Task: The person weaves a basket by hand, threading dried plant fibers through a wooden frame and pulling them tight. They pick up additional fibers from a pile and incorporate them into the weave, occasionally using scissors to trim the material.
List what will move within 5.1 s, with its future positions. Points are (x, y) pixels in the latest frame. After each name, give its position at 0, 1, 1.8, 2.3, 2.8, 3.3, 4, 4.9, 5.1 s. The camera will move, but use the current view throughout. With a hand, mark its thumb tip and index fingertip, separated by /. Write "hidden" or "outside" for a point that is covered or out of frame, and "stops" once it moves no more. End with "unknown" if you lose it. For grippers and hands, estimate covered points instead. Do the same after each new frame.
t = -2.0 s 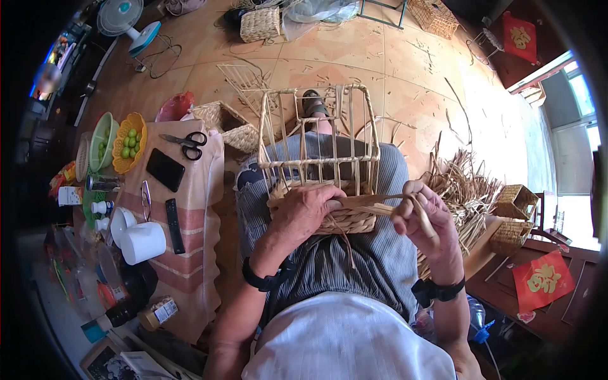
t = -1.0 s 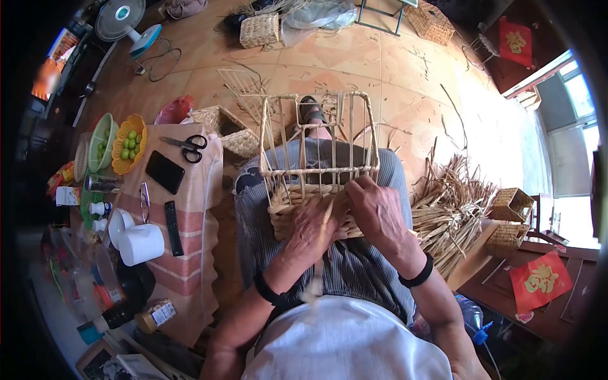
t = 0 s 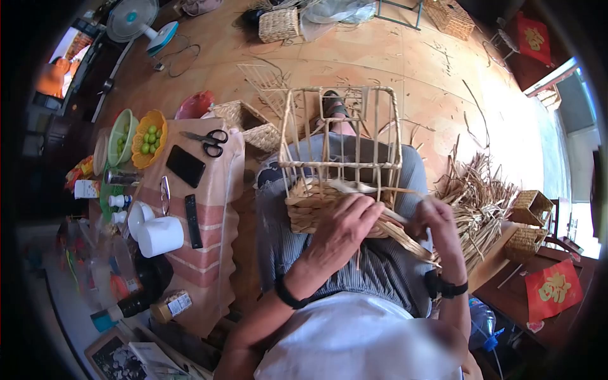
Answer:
partly woven basket with open frame: (342, 165) (341, 168) (342, 164) (344, 163) (341, 164) (343, 162) (343, 162) (346, 189) (357, 189)
dried fiber weaving strand: (394, 191) (406, 216) (409, 219) (403, 218) hidden hidden hidden hidden hidden
dried fiber weaving strand: (404, 239) (404, 242) (416, 192) (425, 183) (451, 143) (430, 154) (370, 132) (349, 214) (378, 201)
left hand: (367, 215)/(380, 203) (370, 204)/(381, 199) (378, 212)/(372, 206) (380, 213)/(384, 193) (385, 226)/(375, 212) (391, 220)/(384, 208) (391, 217)/(384, 213) (337, 221)/(330, 221) (352, 217)/(345, 213)
right hand: (424, 200)/(417, 213) (422, 239)/(415, 235) (429, 194)/(437, 182) (407, 197)/(409, 185) (404, 188)/(407, 178) (400, 188)/(408, 164) (404, 204)/(399, 207) (361, 256)/(361, 252) (391, 255)/(390, 252)

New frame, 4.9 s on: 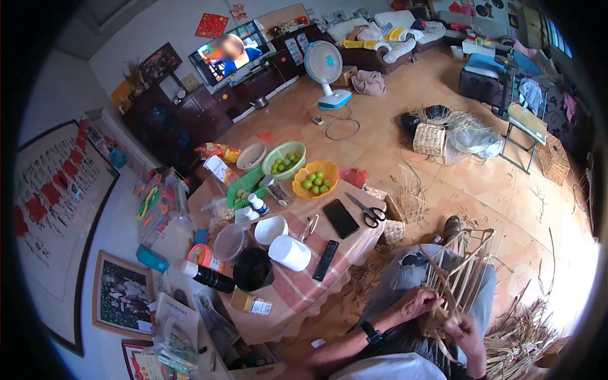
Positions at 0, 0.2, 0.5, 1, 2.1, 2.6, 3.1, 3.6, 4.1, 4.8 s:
partly woven basket with open frame: (454, 283) (460, 286) (462, 286) (460, 284) (462, 283) (462, 283) (460, 283) (456, 284) (441, 285) (443, 288)
dried fiber weaving strand: (449, 299) (468, 297) (468, 297) (474, 295) hidden hidden hidden hidden hidden hidden
left hand: (440, 301)/(433, 302) (450, 302)/(445, 300) (447, 307)/(450, 288) (441, 320)/(451, 314) (448, 314)/(452, 307) (453, 313)/(459, 298) (445, 323)/(456, 303) (439, 317)/(440, 311) (421, 311)/(420, 303) (423, 315)/(419, 310)
right hand: (445, 328)/(444, 327) (462, 334)/(458, 336) (462, 330)/(457, 339) (512, 327)/(505, 322) (489, 320)/(474, 325) (479, 293)/(476, 294) (468, 289)/(469, 288) (456, 300)/(458, 295) (442, 320)/(450, 308) (458, 311)/(453, 317)

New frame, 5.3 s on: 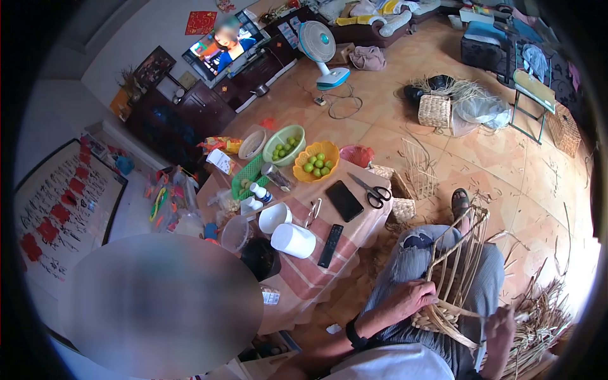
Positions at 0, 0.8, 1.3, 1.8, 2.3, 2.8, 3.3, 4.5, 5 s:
dried fiber weaving strand: (463, 313) (487, 311) (485, 310) (477, 310) (476, 311) (478, 308) hidden hidden hidden
long dried fiber strip: hidden hidden hidden hidden hidden (545, 297) hidden hidden (454, 306)
left hand: (437, 299)/(430, 294) (430, 293)/(422, 291) (425, 295)/(425, 291) (432, 294)/(427, 291) (434, 296)/(428, 291) (413, 271)/(420, 266) (424, 293)/(430, 285) (422, 296)/(430, 284) (426, 299)/(431, 292)
right hand: (513, 310)/(503, 315) (478, 359)/(482, 354) (482, 354)/(486, 352) (492, 350)/(494, 350) (499, 338)/(503, 335) (548, 293)/(544, 287) (448, 299)/(453, 294) (437, 304)/(446, 297) (457, 315)/(469, 301)

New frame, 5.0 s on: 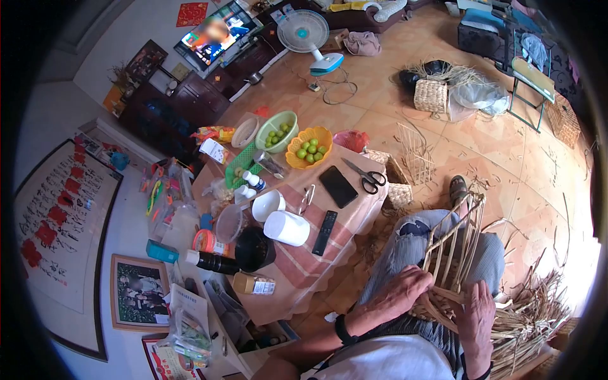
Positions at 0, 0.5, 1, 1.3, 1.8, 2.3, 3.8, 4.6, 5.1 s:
long dried fiber strip: (451, 296) (443, 306) (446, 309) (440, 306) (449, 297) (467, 291) (427, 280) (452, 285) (473, 272)
left hand: (423, 289)/(428, 281) (428, 284)/(435, 278) (430, 289)/(437, 285) (425, 288)/(436, 285) (426, 296)/(434, 287) (432, 292)/(434, 283) (438, 306)/(431, 291) (444, 295)/(437, 292) (436, 289)/(450, 281)
right hand: (454, 306)/(467, 291) (457, 323)/(460, 320) (437, 331)/(454, 314) (438, 328)/(444, 320) (467, 306)/(459, 309) (447, 301)/(457, 287) (456, 288)/(466, 276) (453, 300)/(460, 307) (511, 285)/(501, 289)

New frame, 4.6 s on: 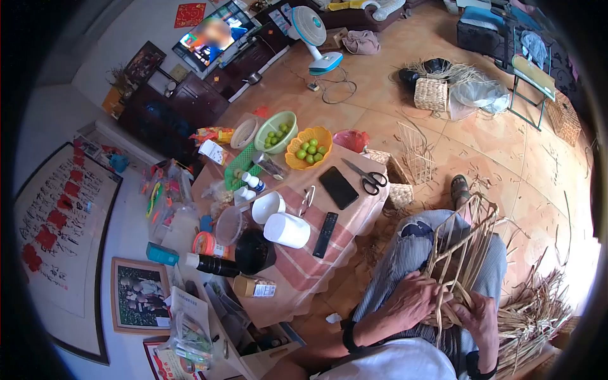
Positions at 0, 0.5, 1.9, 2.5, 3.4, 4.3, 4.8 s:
long dried fiber strip: (454, 288) (475, 274) (533, 321) (465, 301) (464, 317) (457, 325) (458, 318)
left hand: (447, 298)/(439, 295) (438, 292)/(453, 284) (442, 296)/(445, 289) (450, 310)/(448, 273) (438, 314)/(444, 294) (445, 300)/(452, 289) (446, 288)/(456, 281)
right hand: (455, 303)/(463, 310) (514, 287)/(504, 290) (493, 304)/(491, 293) (466, 252)/(467, 250) (478, 290)/(483, 283) (475, 301)/(469, 310) (532, 307)/(525, 304)

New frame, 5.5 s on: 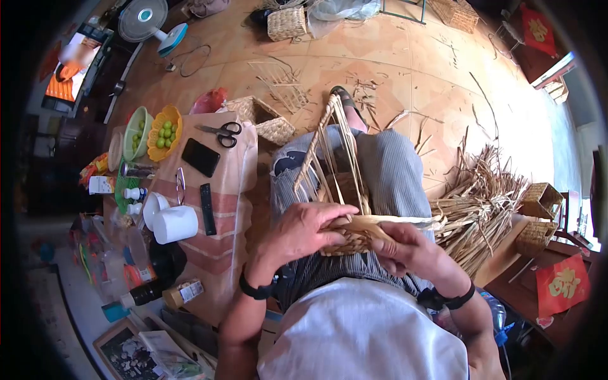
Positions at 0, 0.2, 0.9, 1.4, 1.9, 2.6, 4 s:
partly woven basket with open frame: (334, 182) (333, 182) (334, 178) (334, 179) (316, 187) (336, 149) (350, 158)
long dried fiber strip: (372, 230) (369, 211) (373, 150) (407, 151) (347, 178) (290, 161) (401, 179)
left hand: (344, 231)/(352, 211) (355, 223)/(351, 208) (364, 233)/(347, 186) (362, 231)/(349, 224) (347, 230)/(332, 229) (299, 203)/(295, 199) (311, 206)/(311, 185)
right hand: (372, 242)/(366, 247) (386, 204)/(365, 224) (359, 157)/(358, 163) (348, 194)/(339, 181) (380, 207)/(379, 197) (327, 201)/(332, 217) (346, 244)/(341, 232)

